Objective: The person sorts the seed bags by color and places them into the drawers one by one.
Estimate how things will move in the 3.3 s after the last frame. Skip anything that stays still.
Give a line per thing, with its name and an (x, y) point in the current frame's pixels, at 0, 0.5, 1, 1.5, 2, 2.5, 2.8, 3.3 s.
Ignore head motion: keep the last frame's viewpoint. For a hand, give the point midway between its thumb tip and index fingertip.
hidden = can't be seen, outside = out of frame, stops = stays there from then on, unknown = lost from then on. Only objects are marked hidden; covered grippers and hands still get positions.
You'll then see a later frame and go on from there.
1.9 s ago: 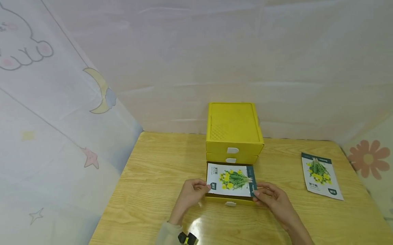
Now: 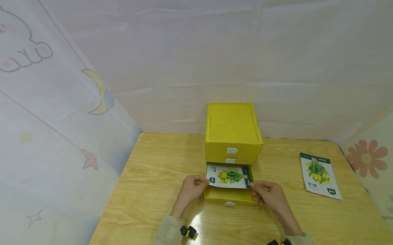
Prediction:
left hand: (212, 184) (212, 186) (211, 187) (212, 187) (219, 185) (236, 187) (245, 189) (257, 192)
right hand: (256, 187) (256, 188) (258, 189) (260, 188) (268, 185) (283, 177) (291, 173) (304, 172)

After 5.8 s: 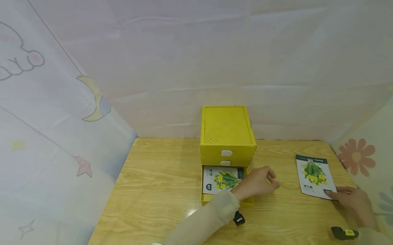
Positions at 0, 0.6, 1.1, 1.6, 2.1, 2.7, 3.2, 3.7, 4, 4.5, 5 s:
seed packet with yellow flowers: (315, 176) (315, 180) (311, 182) (304, 186) (301, 191) (302, 195) (303, 193) (302, 189) (302, 189) (300, 190) (295, 189)
left hand: (284, 183) (285, 176) (286, 170) (288, 169) (287, 171) (288, 175) (286, 175) (283, 175) (283, 177) (280, 180) (273, 182)
right hand: (338, 194) (346, 197) (343, 197) (333, 198) (331, 201) (333, 202) (338, 201) (333, 202) (334, 198) (332, 198) (329, 196)

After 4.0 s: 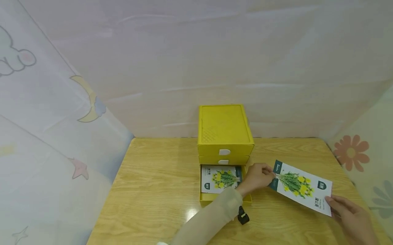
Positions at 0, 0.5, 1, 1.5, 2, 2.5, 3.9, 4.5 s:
seed packet with yellow flowers: (300, 187) (298, 187) (293, 187) (287, 187) (281, 186) (274, 186) (256, 185) (249, 183)
left hand: (281, 175) (278, 178) (272, 180) (267, 180) (260, 179) (253, 180) (236, 180) (230, 180)
right hand: (330, 195) (329, 194) (325, 193) (317, 192) (309, 191) (302, 191) (284, 189) (280, 189)

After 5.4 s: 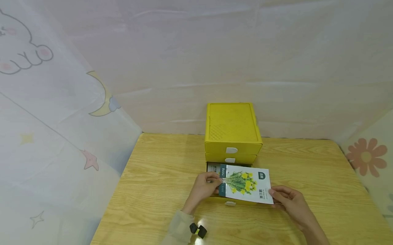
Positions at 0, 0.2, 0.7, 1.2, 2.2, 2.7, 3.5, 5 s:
seed packet with yellow flowers: (246, 184) (243, 184) (239, 182) (234, 182) (231, 180) stops
left hand: (226, 180) (223, 180) (220, 180) (215, 181) (212, 185) (212, 185) (212, 181) (208, 179)
right hand: (275, 190) (272, 190) (267, 189) (262, 188) (259, 185) stops

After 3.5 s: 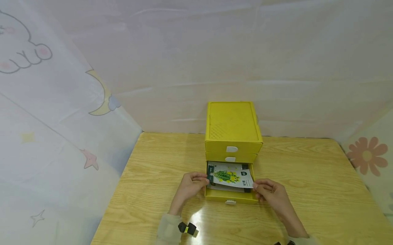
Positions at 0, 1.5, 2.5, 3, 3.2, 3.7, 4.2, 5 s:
left hand: (212, 180) (208, 178) (203, 145) (208, 134) (211, 132) stops
right hand: (259, 185) (257, 186) (248, 196) (242, 202) (239, 204) (235, 207) stops

